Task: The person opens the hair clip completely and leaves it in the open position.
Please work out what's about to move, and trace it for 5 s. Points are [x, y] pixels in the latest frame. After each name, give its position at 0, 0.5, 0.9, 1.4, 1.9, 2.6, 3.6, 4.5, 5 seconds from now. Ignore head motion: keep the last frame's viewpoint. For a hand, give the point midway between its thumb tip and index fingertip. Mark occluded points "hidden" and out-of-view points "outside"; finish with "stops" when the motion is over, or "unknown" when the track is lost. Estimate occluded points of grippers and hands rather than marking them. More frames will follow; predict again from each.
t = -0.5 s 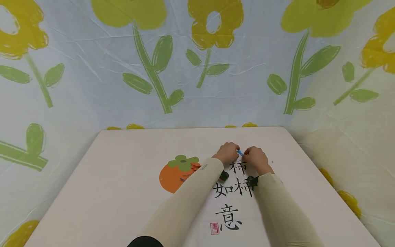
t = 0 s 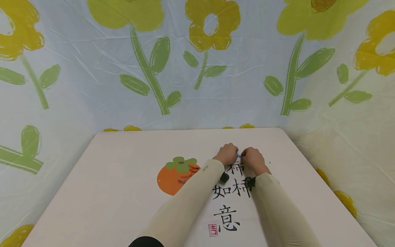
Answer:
small blue hair clip: [239, 155] [237, 156] [236, 155] [231, 153] [225, 154] [215, 157] [202, 164] [193, 169] [191, 170]
left hand: [238, 155] [236, 155] [234, 154] [229, 153] [223, 155] [213, 159] [199, 165] [190, 170] [188, 172]
right hand: [244, 158] [243, 158] [240, 157] [236, 155] [230, 156] [220, 158] [206, 164] [198, 170] [196, 171]

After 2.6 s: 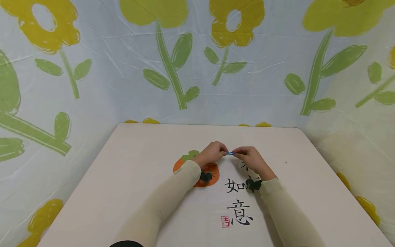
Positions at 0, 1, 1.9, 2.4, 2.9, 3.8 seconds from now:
small blue hair clip: [230, 153] [217, 158] [208, 162] [207, 164] [207, 166] [202, 173]
left hand: [228, 154] [214, 159] [205, 164] [203, 165] [204, 168] [200, 175]
right hand: [235, 154] [221, 159] [213, 163] [211, 165] [211, 167] [208, 175]

